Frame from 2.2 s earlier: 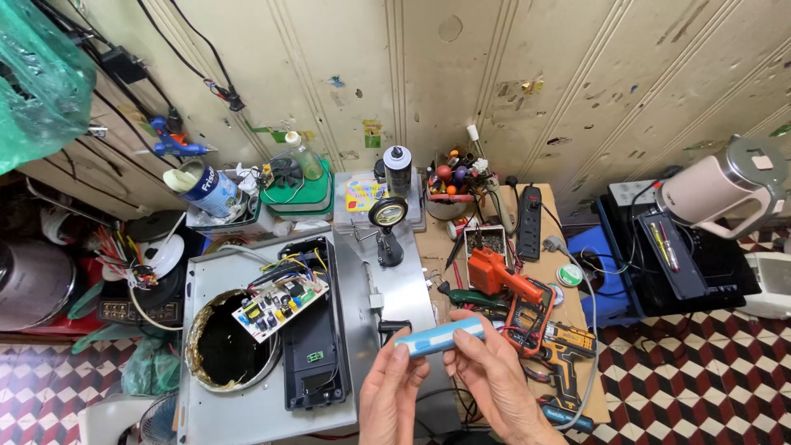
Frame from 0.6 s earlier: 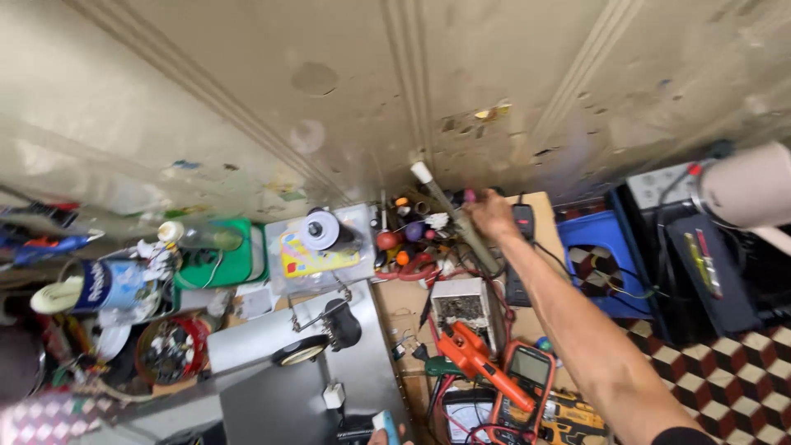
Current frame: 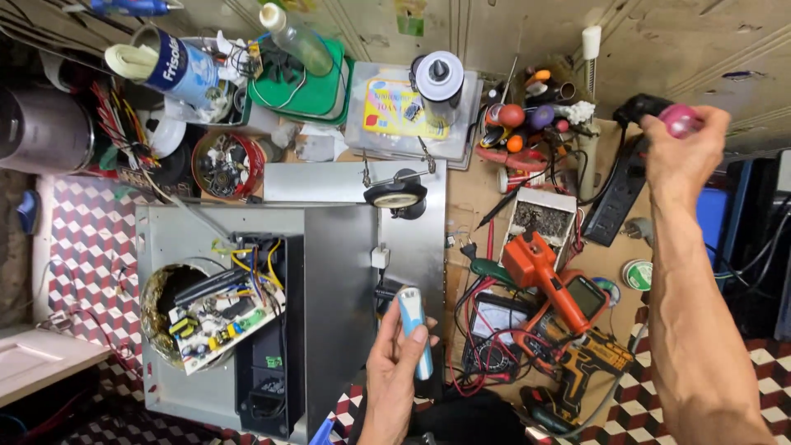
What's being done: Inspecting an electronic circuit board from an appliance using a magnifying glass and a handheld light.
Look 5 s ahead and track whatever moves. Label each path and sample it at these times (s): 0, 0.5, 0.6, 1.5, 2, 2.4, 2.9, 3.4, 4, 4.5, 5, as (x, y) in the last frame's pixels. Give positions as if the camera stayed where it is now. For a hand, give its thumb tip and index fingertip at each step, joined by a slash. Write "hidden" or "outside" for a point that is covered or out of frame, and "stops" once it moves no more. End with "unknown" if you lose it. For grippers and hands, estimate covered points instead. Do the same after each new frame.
small light-blue flashlight: (415, 329) (420, 349) (423, 355) (447, 387) (448, 389) (448, 400) (445, 400) (445, 364) (453, 348) (448, 299) (474, 241)
black headlamp with pink rim: (659, 116) (682, 295) (664, 312) (529, 349) (528, 346) (527, 344) (529, 345) (525, 346) (526, 345) (532, 341) (543, 327)
left hand: (422, 331)/(407, 297) (434, 360)/(419, 309) (438, 367)/(422, 314) (453, 403)/(445, 335) (456, 406)/(441, 348) (456, 421)/(439, 359) (454, 421)/(437, 360) (457, 370)/(446, 325) (459, 354)/(455, 316) (450, 289)/(449, 264) (475, 227)/(466, 218)
right hand: (649, 132)/(689, 119) (665, 300)/(712, 298) (649, 320)/(696, 316) (527, 367)/(553, 332) (528, 363)/(551, 331) (526, 361)/(550, 330) (527, 362)/(549, 331) (522, 361)/(544, 331) (520, 360)/(544, 329) (528, 353)/(548, 324) (540, 340)/(560, 309)

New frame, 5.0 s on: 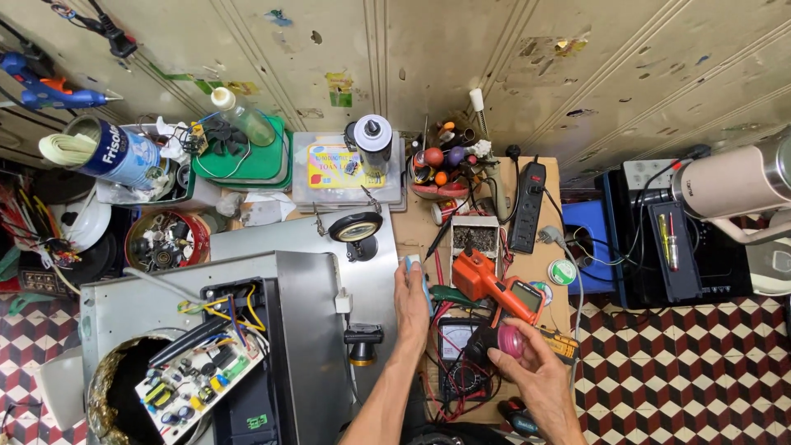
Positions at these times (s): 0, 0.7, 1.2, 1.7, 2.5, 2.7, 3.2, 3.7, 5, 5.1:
small light-blue flashlight: (419, 279) (384, 281) stops
black headlamp with pink rim: (494, 344) (504, 324) (474, 440) outside (454, 410) (460, 400) (469, 388) (527, 366) outside outside
left hand: (417, 266)/(408, 261) (428, 253)/(427, 242) outside/(454, 392) outside (459, 444)/(429, 397) (468, 432)/(434, 387) (483, 420)/(442, 383) (474, 413)/(443, 369) (379, 358)/(350, 347) (379, 358)/(350, 348)
right hand: (495, 356)/(505, 324) (522, 300)/(480, 303) (484, 402)/(471, 394) outside/(427, 413) (477, 426)/(461, 370) (482, 415)/(459, 364) (499, 393)/(473, 367) (521, 378)/(517, 353) outside outside

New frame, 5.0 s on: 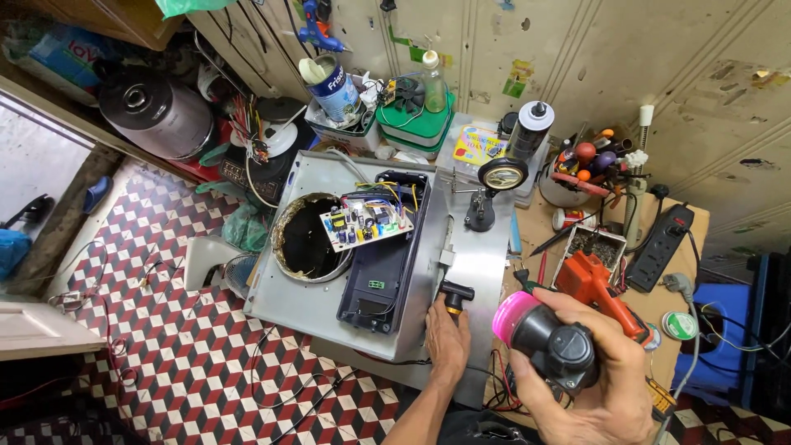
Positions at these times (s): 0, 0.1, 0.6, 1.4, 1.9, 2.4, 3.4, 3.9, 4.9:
black headlamp with pink rim: (546, 339) (541, 335) (574, 321) (673, 317) (721, 310) (692, 283) (472, 278) (465, 275) (465, 255)
black magnifying glass with stand: (502, 174) (502, 174) (502, 174) (502, 162) (497, 181) (467, 268) (357, 147) (348, 149) (369, 157)
left hand: (464, 313)/(441, 294) (464, 313)/(441, 296) (464, 321)/(437, 301) (491, 194)/(469, 178) (502, 215)/(501, 216) (461, 347)/(449, 305) (355, 276)/(350, 253) stops
right hand: (512, 355)/(572, 312) (509, 354)/(569, 309) (541, 336)/(602, 294) (637, 321)/(689, 294) (691, 312)/(723, 289) (674, 289)/(704, 275) (454, 293)/(486, 258) (446, 292)/(478, 256) (444, 272)/(474, 232)

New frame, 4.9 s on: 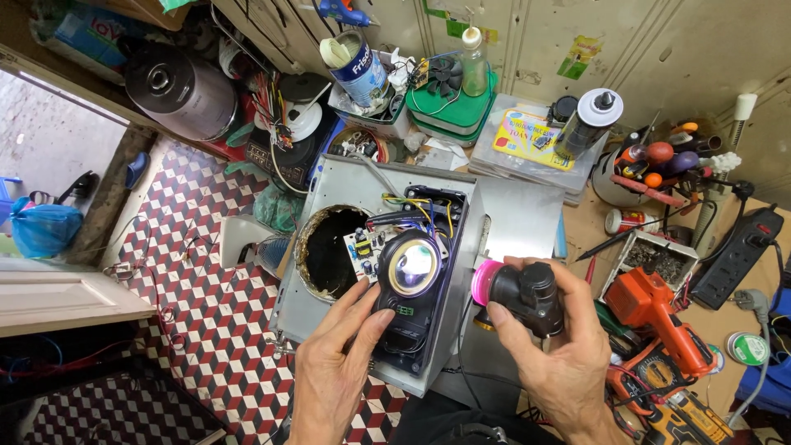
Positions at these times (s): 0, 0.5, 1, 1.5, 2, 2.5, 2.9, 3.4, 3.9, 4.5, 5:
black magnifying glass with stand: (413, 266) (413, 269) (414, 273) (415, 274) (416, 276) (417, 278) (417, 278) (417, 277) (416, 280) (417, 287) (418, 293)
left hand: (386, 316)/(379, 283) (385, 318)/(379, 288) (385, 323)/(380, 295) (385, 325)/(379, 291) (385, 327)/(381, 293) (384, 326)/(379, 293) (384, 327)/(380, 294) (384, 326)/(380, 294) (384, 329)/(379, 294) (383, 336)/(378, 305) (383, 345)/(376, 313)

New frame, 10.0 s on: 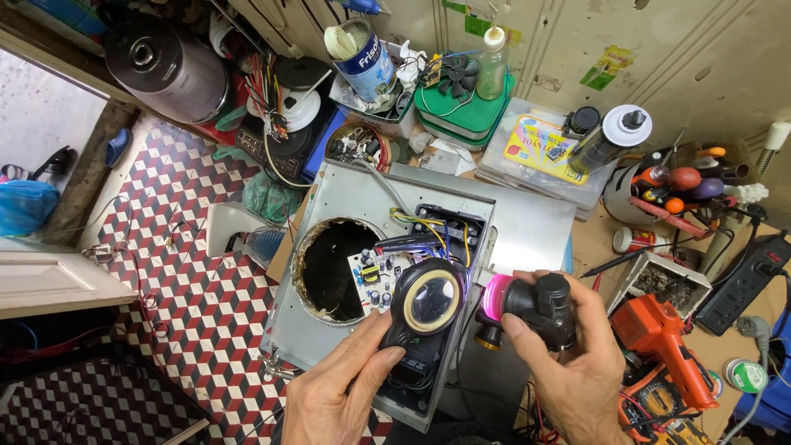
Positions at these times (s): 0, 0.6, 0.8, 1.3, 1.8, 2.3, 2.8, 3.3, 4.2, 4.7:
black headlamp with pink rim: (530, 307) (533, 306) (533, 306) (540, 309) (545, 296) (541, 294) stops
black magnifying glass with stand: (431, 299) (433, 299) (433, 300) (434, 304) (439, 304) (408, 285) (385, 244) (412, 251) (429, 254) (447, 288)
left hand: (392, 354)/(385, 317) (393, 354)/(386, 314) (392, 355)/(386, 316) (393, 358)/(389, 314) (397, 358)/(394, 318) (361, 342)/(360, 298) (338, 294)/(334, 259) (360, 299)/(364, 265) (377, 295)/(379, 259) (393, 322)/(396, 287)
right hand: (509, 322)/(544, 278) (511, 322)/(544, 279) (511, 323)/(544, 279) (517, 322)/(552, 279) (523, 312)/(556, 268) (518, 309)/(551, 265) (518, 310)/(554, 267) (508, 318)/(549, 270) (508, 321)/(547, 271) (513, 316)/(550, 268)

